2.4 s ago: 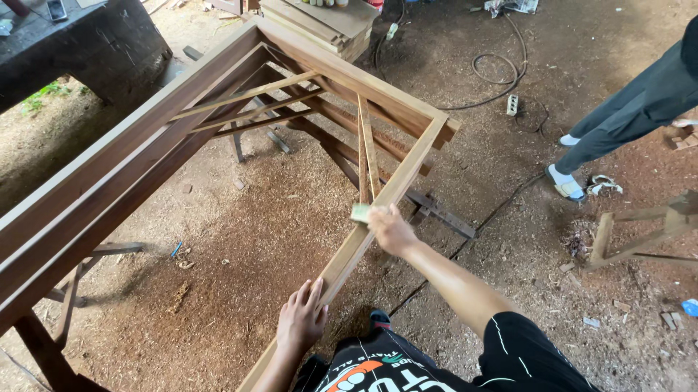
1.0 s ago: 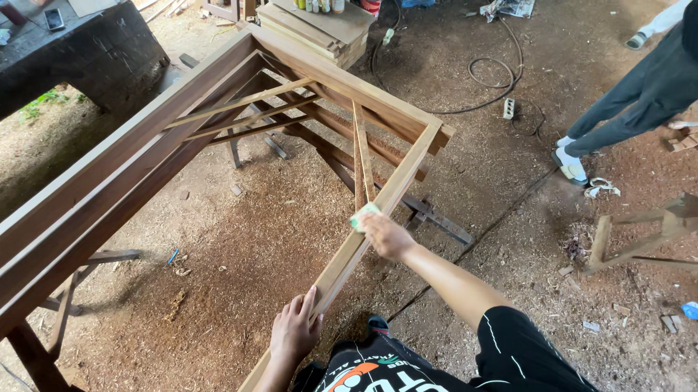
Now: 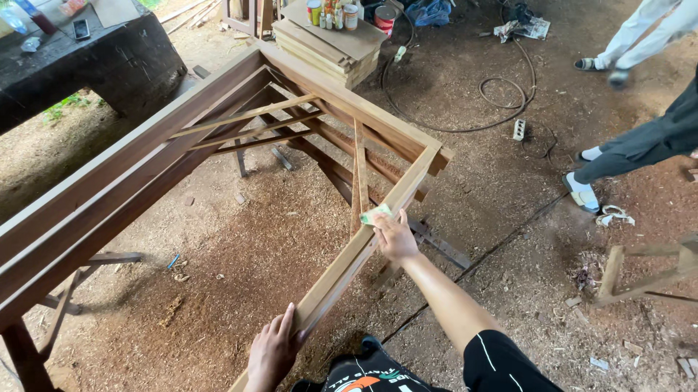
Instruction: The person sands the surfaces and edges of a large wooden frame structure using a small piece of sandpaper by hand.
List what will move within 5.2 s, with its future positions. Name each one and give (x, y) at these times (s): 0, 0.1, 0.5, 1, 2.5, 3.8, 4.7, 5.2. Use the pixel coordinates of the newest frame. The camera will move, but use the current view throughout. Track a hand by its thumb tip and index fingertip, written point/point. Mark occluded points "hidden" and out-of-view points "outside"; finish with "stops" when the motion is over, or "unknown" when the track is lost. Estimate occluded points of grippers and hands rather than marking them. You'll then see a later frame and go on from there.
small green and white sandpaper piece: (376, 216) (370, 223) (378, 219) (376, 225) (364, 221) (349, 236) (371, 208) (374, 208)
left hand: (300, 332)/(287, 306) (301, 334)/(289, 305) (301, 338)/(291, 310) (303, 336)/(292, 310) (319, 291)/(305, 280) (288, 291)/(279, 294) (299, 294)/(299, 307) (300, 295)/(299, 311)
right hand: (374, 226)/(372, 218) (366, 234)/(357, 230) (375, 229)/(367, 220) (373, 238)/(366, 231) (364, 232)/(361, 231) (350, 242)/(345, 239) (369, 224)/(363, 216) (371, 222)/(369, 214)

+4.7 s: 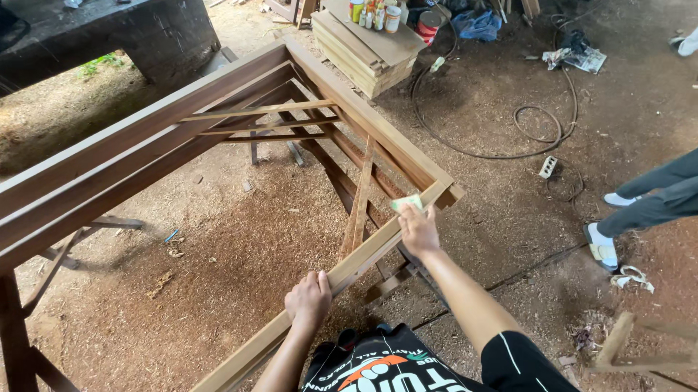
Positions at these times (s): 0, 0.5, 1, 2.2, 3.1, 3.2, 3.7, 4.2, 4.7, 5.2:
small green and white sandpaper piece: (407, 204) (409, 204) (407, 203) (380, 223) (402, 201) (406, 208) (408, 198) (403, 198) (396, 188) (378, 165)
left hand: (321, 273)/(317, 285) (321, 275)/(317, 289) (316, 267)/(305, 267) (324, 236)/(316, 241) (319, 243)/(315, 249) (320, 242)/(317, 245) (327, 240)/(323, 245) (326, 237)/(321, 245) (325, 239)/(322, 249) (333, 235)/(330, 240)
right hand: (401, 219)/(397, 210) (403, 217)/(403, 209) (402, 212)/(399, 204) (385, 237)/(381, 231) (401, 217)/(398, 208) (405, 220)/(402, 210) (405, 213)/(401, 202) (398, 212)/(396, 201) (392, 202)/(389, 192) (382, 177)/(374, 175)

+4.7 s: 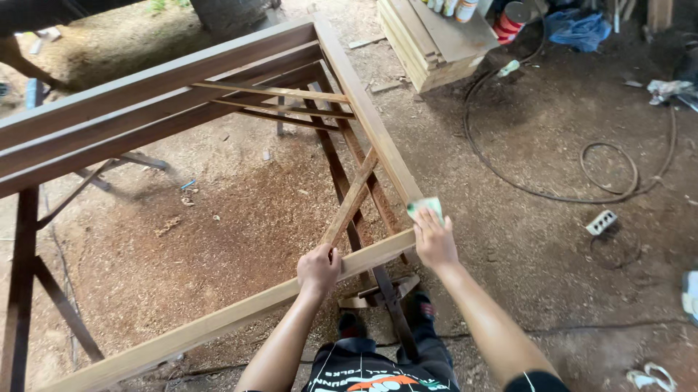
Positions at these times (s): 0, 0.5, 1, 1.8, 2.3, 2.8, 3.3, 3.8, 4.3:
small green and white sandpaper piece: (424, 209) (409, 180) (402, 158) (418, 194) (421, 198) (425, 188) (420, 158) (408, 142) (396, 121)
left hand: (337, 251)/(332, 259) (345, 250)/(342, 253) (371, 230)/(370, 239) (368, 228)/(368, 236) (370, 223)/(367, 232) (374, 224)/(372, 232) (387, 200)/(388, 207) (442, 171)/(409, 170) (440, 171)/(407, 166)
right hand: (415, 225)/(416, 212) (410, 194)/(403, 190) (402, 170)/(395, 162) (417, 207)/(410, 198) (419, 214)/(414, 204) (425, 203)/(419, 197) (424, 173)/(412, 163) (419, 157)/(405, 150) (402, 136)/(391, 131)

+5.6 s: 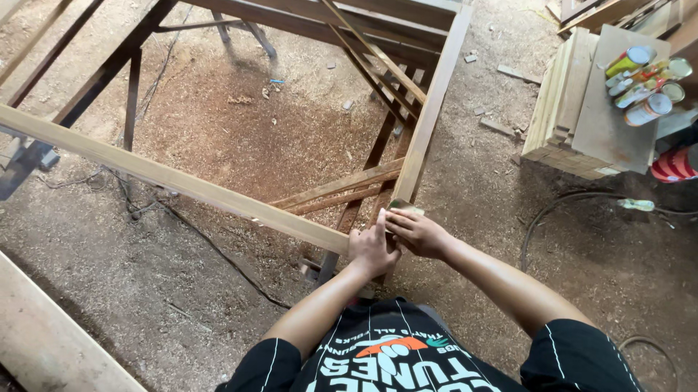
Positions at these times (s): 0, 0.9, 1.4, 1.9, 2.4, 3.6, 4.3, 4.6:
small green and white sandpaper piece: (406, 208) (382, 193) (369, 212) (376, 208) (375, 193) (383, 220) (413, 151) (393, 194)
left hand: (397, 249)/(378, 209) (379, 258)/(356, 221) (371, 246)/(346, 231) (379, 256)/(350, 241) (382, 257)/(359, 253) (385, 250)/(370, 253) (366, 241)/(361, 246) (363, 242)/(358, 247)
right hand: (397, 238)/(385, 223) (388, 203)/(383, 202) (379, 220)/(375, 222) (384, 211)/(384, 224) (381, 204)/(382, 207) (394, 224)/(391, 226) (420, 153)/(418, 158) (405, 196)/(405, 199)

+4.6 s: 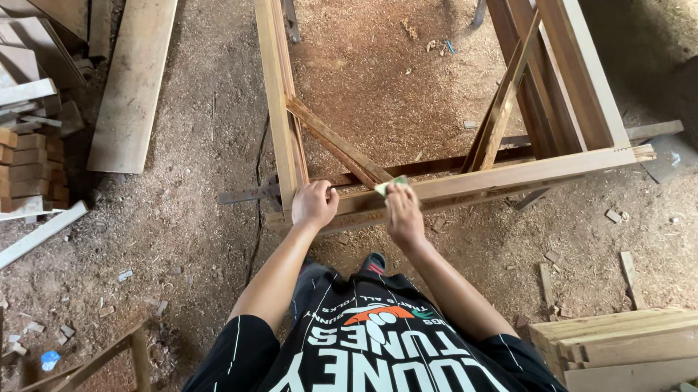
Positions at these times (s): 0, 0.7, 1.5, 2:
small green and white sandpaper piece: (390, 186) (410, 190) (438, 169) (440, 169)
right hand: (394, 198)/(394, 201) (421, 203)/(410, 210) (433, 178)/(426, 187) (439, 179)/(434, 185)

